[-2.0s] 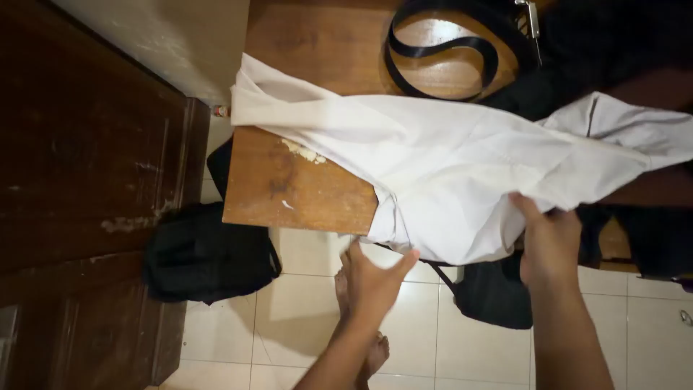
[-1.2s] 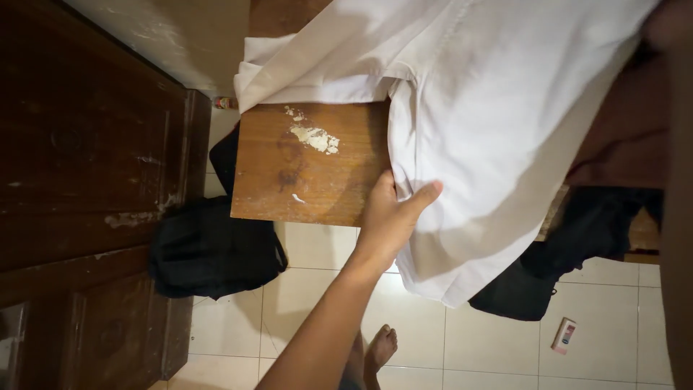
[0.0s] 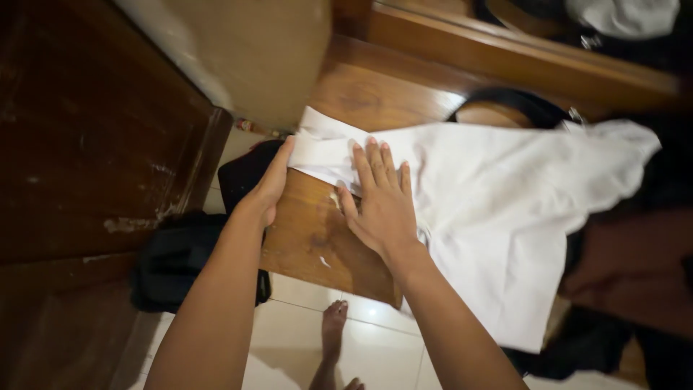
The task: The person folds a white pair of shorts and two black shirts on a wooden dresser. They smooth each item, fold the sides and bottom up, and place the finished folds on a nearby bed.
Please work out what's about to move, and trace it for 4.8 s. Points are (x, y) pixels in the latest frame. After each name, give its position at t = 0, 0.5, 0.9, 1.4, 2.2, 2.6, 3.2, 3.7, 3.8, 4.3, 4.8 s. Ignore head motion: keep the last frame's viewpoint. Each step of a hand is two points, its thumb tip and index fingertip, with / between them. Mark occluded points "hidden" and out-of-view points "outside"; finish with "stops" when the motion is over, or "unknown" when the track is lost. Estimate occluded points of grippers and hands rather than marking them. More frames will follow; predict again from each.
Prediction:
white garment: (482, 200) (436, 179) (442, 174) (496, 194) (499, 214) (481, 216) (489, 209) (463, 204) (442, 204) (419, 204) (419, 209)
left hand: (290, 142)/(309, 157) (269, 132)/(287, 124) (257, 110)/(260, 101) (417, 162)/(421, 110) (393, 192)/(383, 144) (422, 171)/(406, 141) (419, 160)/(377, 134) (363, 156)/(358, 154) (342, 150)/(338, 146) (318, 162)/(287, 153) (342, 156)/(337, 149)
right hand: (341, 187)/(358, 143) (314, 182)/(324, 141) (315, 185)/(324, 142) (411, 154)/(439, 98) (632, 213)/(656, 216) (495, 197)/(528, 167) (492, 196)/(528, 169) (496, 222)/(556, 188) (468, 230)/(513, 189) (478, 226)/(512, 198) (511, 180)/(499, 179)

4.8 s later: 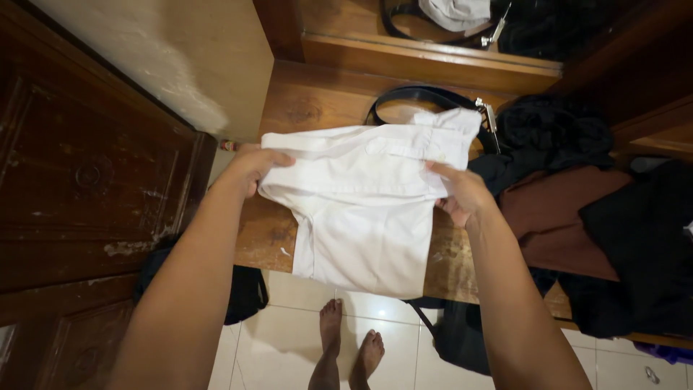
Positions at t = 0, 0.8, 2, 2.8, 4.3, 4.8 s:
white garment: (365, 198) (402, 135) (393, 173) (390, 228) (404, 181) (405, 173)
left hand: (292, 161)/(291, 155) (293, 54)/(298, 41) (328, 280)/(285, 267) (330, 354)/(327, 343) (340, 230)/(341, 225) (338, 218)/(340, 212)
right hand: (430, 164)/(427, 164) (503, 89)/(508, 53) (393, 300)/(417, 290) (403, 366)/(398, 352) (435, 250)/(428, 248) (453, 244)/(439, 247)

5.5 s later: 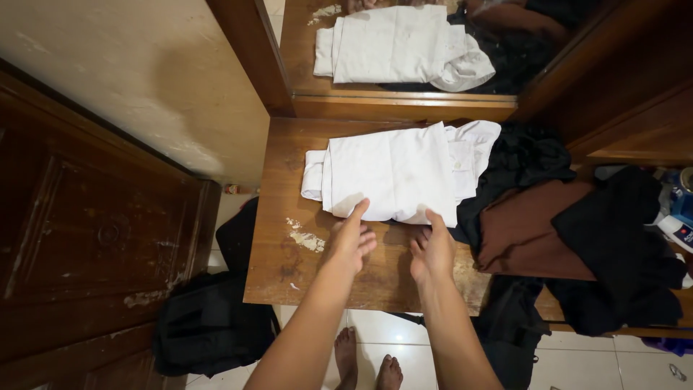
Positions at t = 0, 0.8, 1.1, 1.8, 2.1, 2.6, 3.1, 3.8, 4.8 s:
white garment: (392, 173) (404, 152) (388, 181) (418, 215) (356, 236) (335, 230) (350, 236) (355, 268) outside
left hand: (365, 205)/(357, 216) (356, 158)/(351, 135) (334, 183)/(326, 149) (317, 178)/(334, 146) (306, 195)/(319, 189) (317, 208)/(318, 201) (336, 260)/(346, 247) (338, 275)/(316, 246) (336, 374)/(357, 351)
right hand: (430, 214)/(431, 217) (458, 181)/(467, 160) (442, 214)/(451, 187) (392, 284)/(411, 261) (318, 313)/(328, 298) (355, 237)/(363, 218) (375, 238)/(369, 228) (376, 268)/(398, 240) (424, 375)/(412, 337)

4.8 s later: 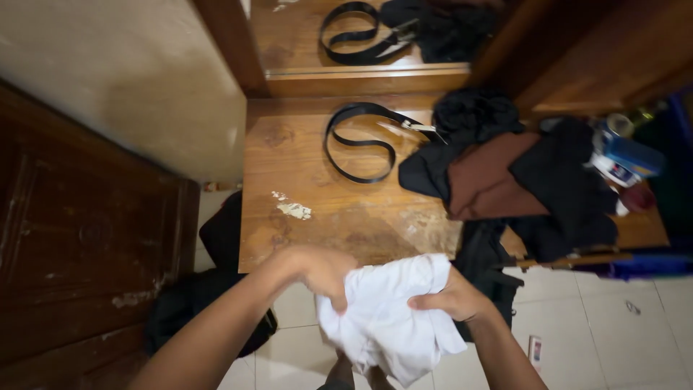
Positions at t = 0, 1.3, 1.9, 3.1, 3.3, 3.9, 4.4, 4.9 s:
white garment: (392, 312) outside outside hidden hidden hidden hidden hidden
left hand: (335, 310)/(352, 295) outside outside outside outside unknown
right hand: (413, 304)/(399, 277) outside outside unknown

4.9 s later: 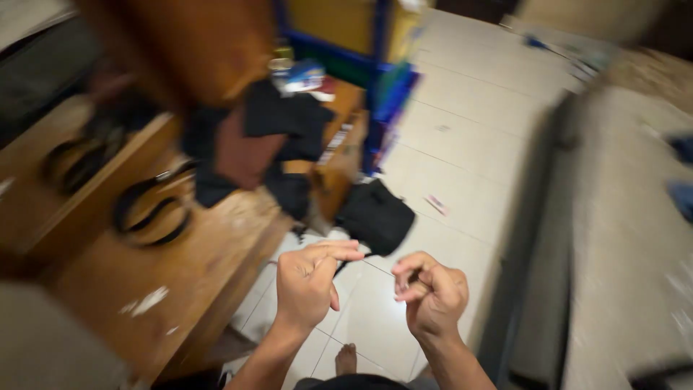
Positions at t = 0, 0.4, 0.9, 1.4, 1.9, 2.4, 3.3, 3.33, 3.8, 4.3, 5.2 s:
crumpled black shirt: (204, 128) (204, 128) (204, 128) (204, 128) (204, 128) (204, 128) (204, 135) (199, 132) (149, 60) outside outside
brown garment: (244, 149) (244, 149) (244, 149) (244, 149) (235, 144) (226, 140) (207, 134) stops
left hand: (330, 262)/(354, 261) (221, 269)/(232, 249) (239, 266)/(236, 255) (189, 214)/(182, 204) (158, 220)/(156, 213) (199, 198)/(200, 194) (206, 245)/(206, 239) (204, 242)/(204, 237) (193, 180)/(195, 177) (223, 140)/(201, 135) outside
right hand: (427, 275)/(409, 293) (336, 220)/(326, 210) (324, 189)/(321, 184) (260, 182)/(262, 173) (245, 185)/(240, 158) (244, 164)/(247, 156) (215, 123)/(222, 121) (210, 118)/(216, 116) (153, 18)/(153, 13) outside (154, 140)/(146, 140)

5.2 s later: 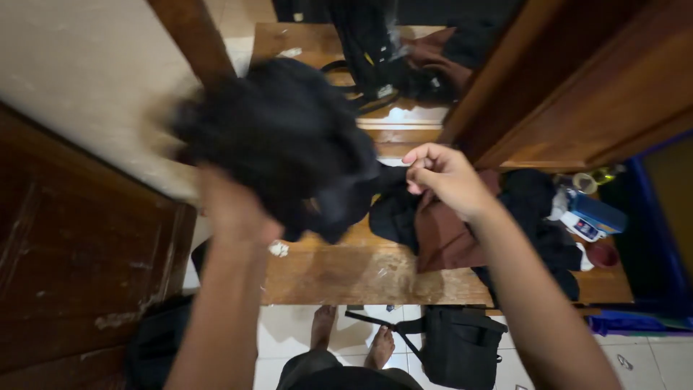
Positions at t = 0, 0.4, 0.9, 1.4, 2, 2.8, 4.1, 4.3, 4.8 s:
black belt: (352, 177) (356, 174) (352, 161) (343, 163) (391, 166) (403, 161) (403, 161) hidden hidden
crumpled black shirt: (279, 146) (278, 194) (289, 219) (298, 216) (301, 223) (316, 216) (374, 281) (402, 299) (343, 315)
left hand: (215, 129)/(246, 104) (267, 159)/(266, 153) (290, 184)/(297, 195) (303, 183)/(309, 196) (308, 188)/(312, 201) (335, 186)/(338, 203) (385, 376)/(340, 341) (355, 329)/(341, 307) (281, 349)/(289, 337)
right hand: (415, 175)/(410, 165) (329, 214)/(343, 161) (350, 194)/(364, 139) (376, 180)/(370, 177) (425, 158)/(420, 157) (367, 195)/(360, 158) (428, 270)/(410, 240) (472, 337)/(436, 273) (360, 355)/(371, 269)

